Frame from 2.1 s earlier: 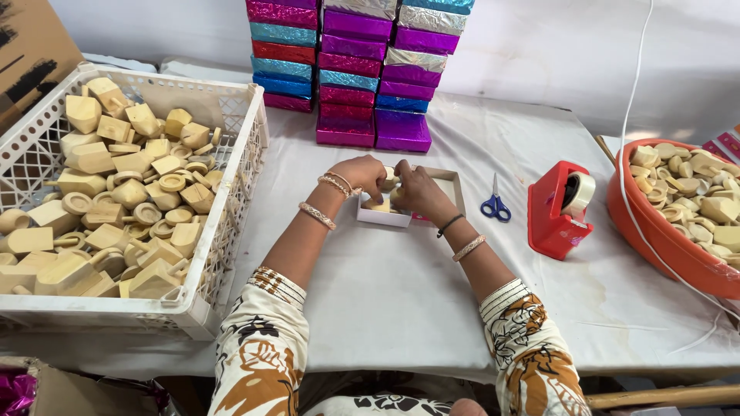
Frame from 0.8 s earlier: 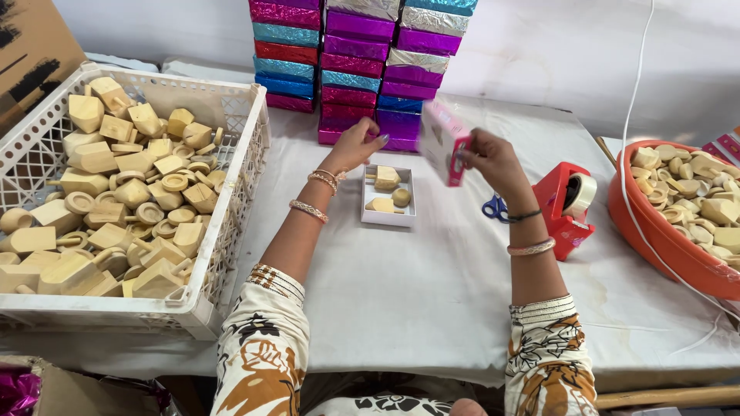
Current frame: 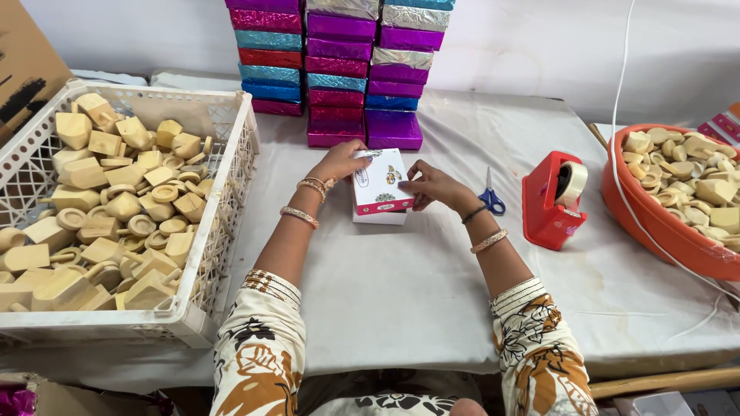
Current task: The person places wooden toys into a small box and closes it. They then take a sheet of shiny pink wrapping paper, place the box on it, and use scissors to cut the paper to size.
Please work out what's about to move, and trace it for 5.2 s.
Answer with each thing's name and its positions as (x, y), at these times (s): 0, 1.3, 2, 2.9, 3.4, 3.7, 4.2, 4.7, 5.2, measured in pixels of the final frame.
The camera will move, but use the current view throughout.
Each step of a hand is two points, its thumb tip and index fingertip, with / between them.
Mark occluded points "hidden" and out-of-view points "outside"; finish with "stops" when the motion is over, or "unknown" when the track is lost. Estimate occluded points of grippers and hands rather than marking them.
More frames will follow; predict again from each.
shiny pink foil sheet with silver back: hidden hidden hidden outside outside outside (71, 305) (110, 233) (121, 238)
left hand: (371, 160)/(367, 154) (382, 169)/(379, 161) (391, 81)/(381, 76) outside outside outside (179, 197)/(185, 195) (55, 204)/(1, 105) (88, 286)/(59, 199)
right hand: (400, 183)/(408, 179) (401, 226)/(397, 190) (369, 210)/(356, 183) (363, 199)/(355, 179) (364, 196)/(353, 177) (366, 195)/(355, 179) (259, 261)/(228, 200) (222, 197)/(202, 181) (166, 275)/(150, 235)

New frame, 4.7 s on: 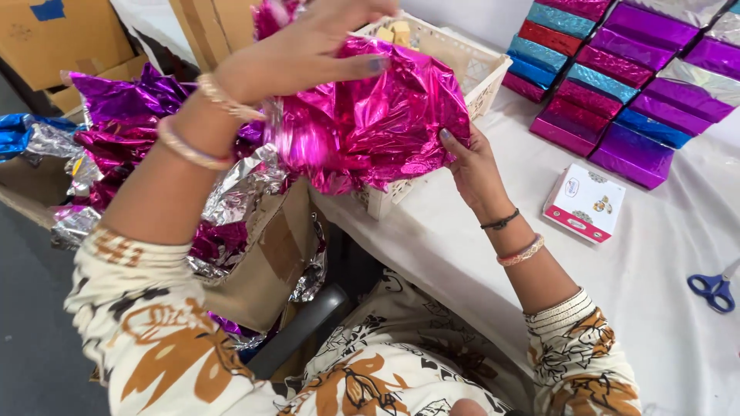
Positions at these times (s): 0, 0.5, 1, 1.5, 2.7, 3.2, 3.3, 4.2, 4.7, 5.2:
shiny pink foil sheet with silver back: (376, 116) (385, 116) (394, 115) (503, 126) (533, 133) (553, 165) (560, 166) (570, 188) (566, 192) (566, 181)
crumpled pink foil sheet: hidden (320, 162) (348, 131) (262, 114) (175, 224) hidden hidden hidden hidden hidden
left hand: (383, 70)/(392, 10) (349, 139)/(368, 82) (331, 143)/(341, 75) (229, 151)/(246, 139) (191, 246)/(214, 231) (542, 116)/(567, 64) (591, 98)/(618, 41) (540, 112)/(544, 95) (529, 116)/(530, 99) (527, 117)/(531, 100)
right hand: (443, 134)/(438, 117) (384, 161)/(394, 129) (419, 130)/(419, 129) (552, 120)/(540, 110) (593, 128)/(588, 115) (621, 149)/(618, 154) (629, 161)/(628, 159) (684, 220)/(681, 213) (650, 246)/(670, 209) (660, 223)/(671, 211)

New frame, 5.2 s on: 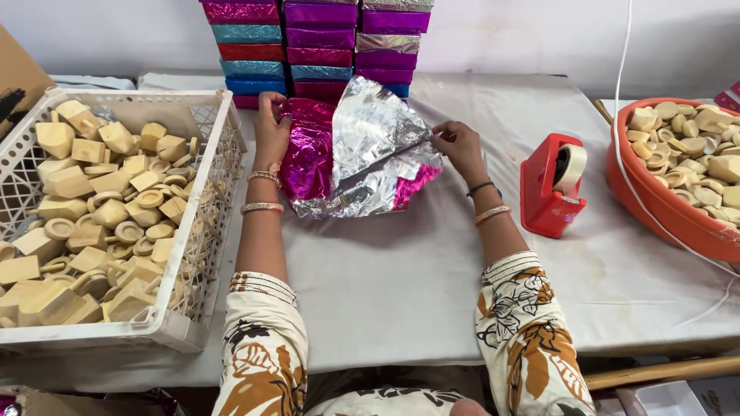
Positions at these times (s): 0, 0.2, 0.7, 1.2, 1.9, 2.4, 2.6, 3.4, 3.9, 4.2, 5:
shiny pink foil sheet with silver back: (356, 153) (361, 147) (362, 131) (365, 136) (368, 149) (370, 135) (374, 130) (368, 118) (349, 130) (334, 138) (312, 136)
left hand: (289, 114)/(281, 98) (287, 116)/(279, 101) (291, 125)/(289, 106) (295, 129)/(288, 114) (292, 108)/(279, 104) (295, 85)/(295, 82) (298, 87)/(291, 79) (282, 80)/(266, 64) (240, 112)/(227, 83) (375, 123)/(366, 80) (379, 136)/(376, 122)
right hand: (431, 143)/(432, 131) (445, 134)/(446, 132) (444, 136)/(439, 128) (452, 130)/(447, 136) (449, 137)/(455, 114) (463, 115)/(481, 87) (467, 108)/(466, 99) (452, 114)/(453, 80) (424, 139)/(411, 98) (405, 148)/(387, 114) (417, 127)/(413, 122)

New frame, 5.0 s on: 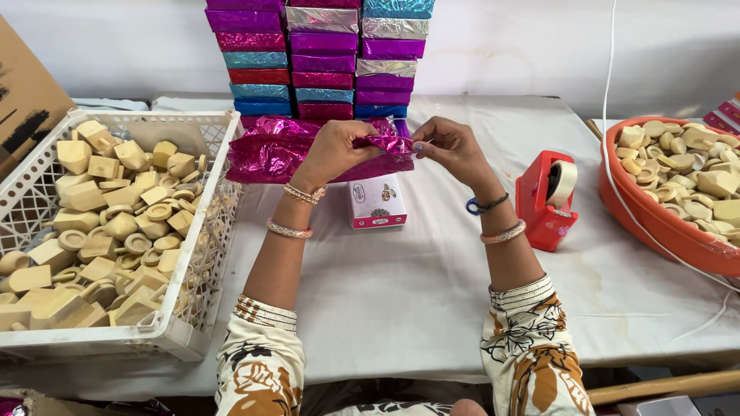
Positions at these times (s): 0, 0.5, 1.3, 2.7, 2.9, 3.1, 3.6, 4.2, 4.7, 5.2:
shiny pink foil sheet with silver back: (318, 151) (319, 162) (320, 160) (322, 168) (320, 166) (325, 168) (374, 148) (388, 160) (396, 165) (389, 158)
left hand: (381, 151)/(379, 139) (377, 157)/(372, 146) (382, 157)/(373, 146) (384, 155)/(375, 151) (387, 154)/(375, 151) (383, 156)/(372, 146) (294, 129)/(292, 118) (273, 103)/(284, 88) (306, 102)/(307, 88) (310, 96)/(304, 89)
right hand: (418, 144)/(415, 139) (447, 116)/(446, 113) (424, 131)/(428, 120) (419, 136)/(411, 137) (414, 129)/(408, 121) (404, 148)/(405, 141) (465, 129)/(463, 125) (493, 111)/(486, 117) (487, 119)/(482, 124) (476, 128)/(470, 130)

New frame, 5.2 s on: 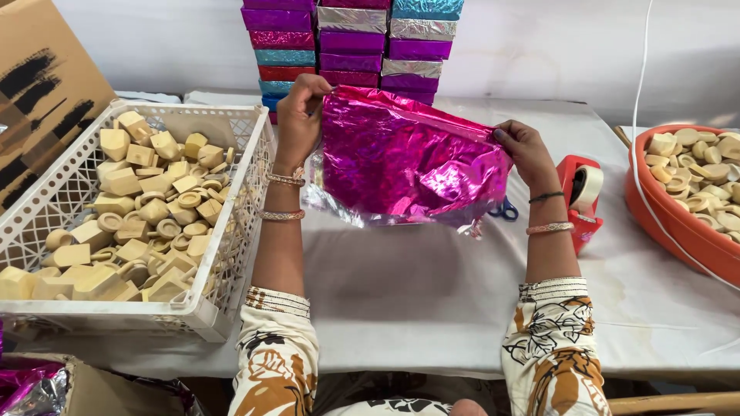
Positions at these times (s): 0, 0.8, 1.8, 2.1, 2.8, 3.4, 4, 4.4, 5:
shiny pink foil sheet with silver back: (407, 157) (405, 179) (439, 162) (405, 165) (404, 142) (411, 145) (435, 139) (414, 160) (400, 155)
left hand: (333, 94)/(328, 87) (329, 148)/(333, 138) (390, 153)/(388, 134) (392, 152)/(386, 133) (394, 146)/(394, 140) (384, 143)/(379, 143) (359, 131)/(378, 120) (329, 129)/(354, 129) (304, 119)/(317, 112)
right hand: (497, 130)/(491, 132) (474, 163)/(470, 161) (423, 143)/(431, 136) (404, 153)/(413, 132) (408, 151)/(413, 140) (429, 140)/(434, 129) (410, 143)/(406, 135) (504, 128)/(490, 120) (499, 120)/(497, 105)

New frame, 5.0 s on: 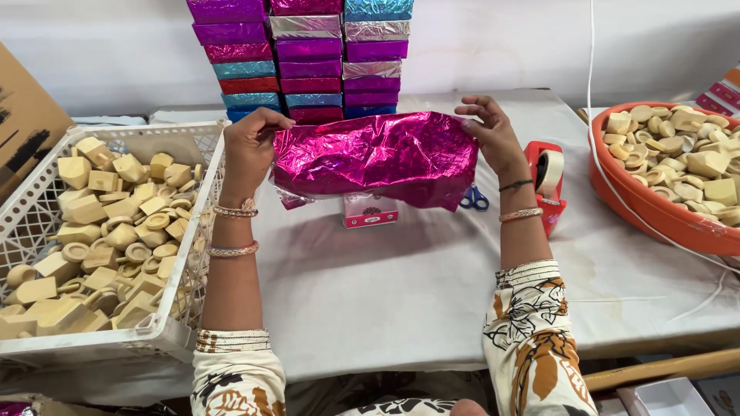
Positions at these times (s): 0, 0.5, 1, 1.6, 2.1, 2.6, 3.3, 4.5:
shiny pink foil sheet with silver back: (376, 158) (368, 151) (369, 149) (360, 146) (359, 147) (370, 157) (354, 157) (366, 167)
left hand: (276, 130)/(288, 123) (272, 129)/(281, 130) (282, 121)/(258, 110) (263, 127)/(260, 119) (285, 122)/(274, 122) (329, 134)/(318, 119) (368, 158)/(353, 150) (389, 153)/(388, 147)
right hand: (470, 116)/(466, 102) (464, 121)/(464, 105) (462, 122)/(463, 107) (450, 130)/(449, 118) (443, 133)/(445, 130) (432, 137)/(438, 138) (410, 147)/(407, 149) (423, 141)/(415, 135)

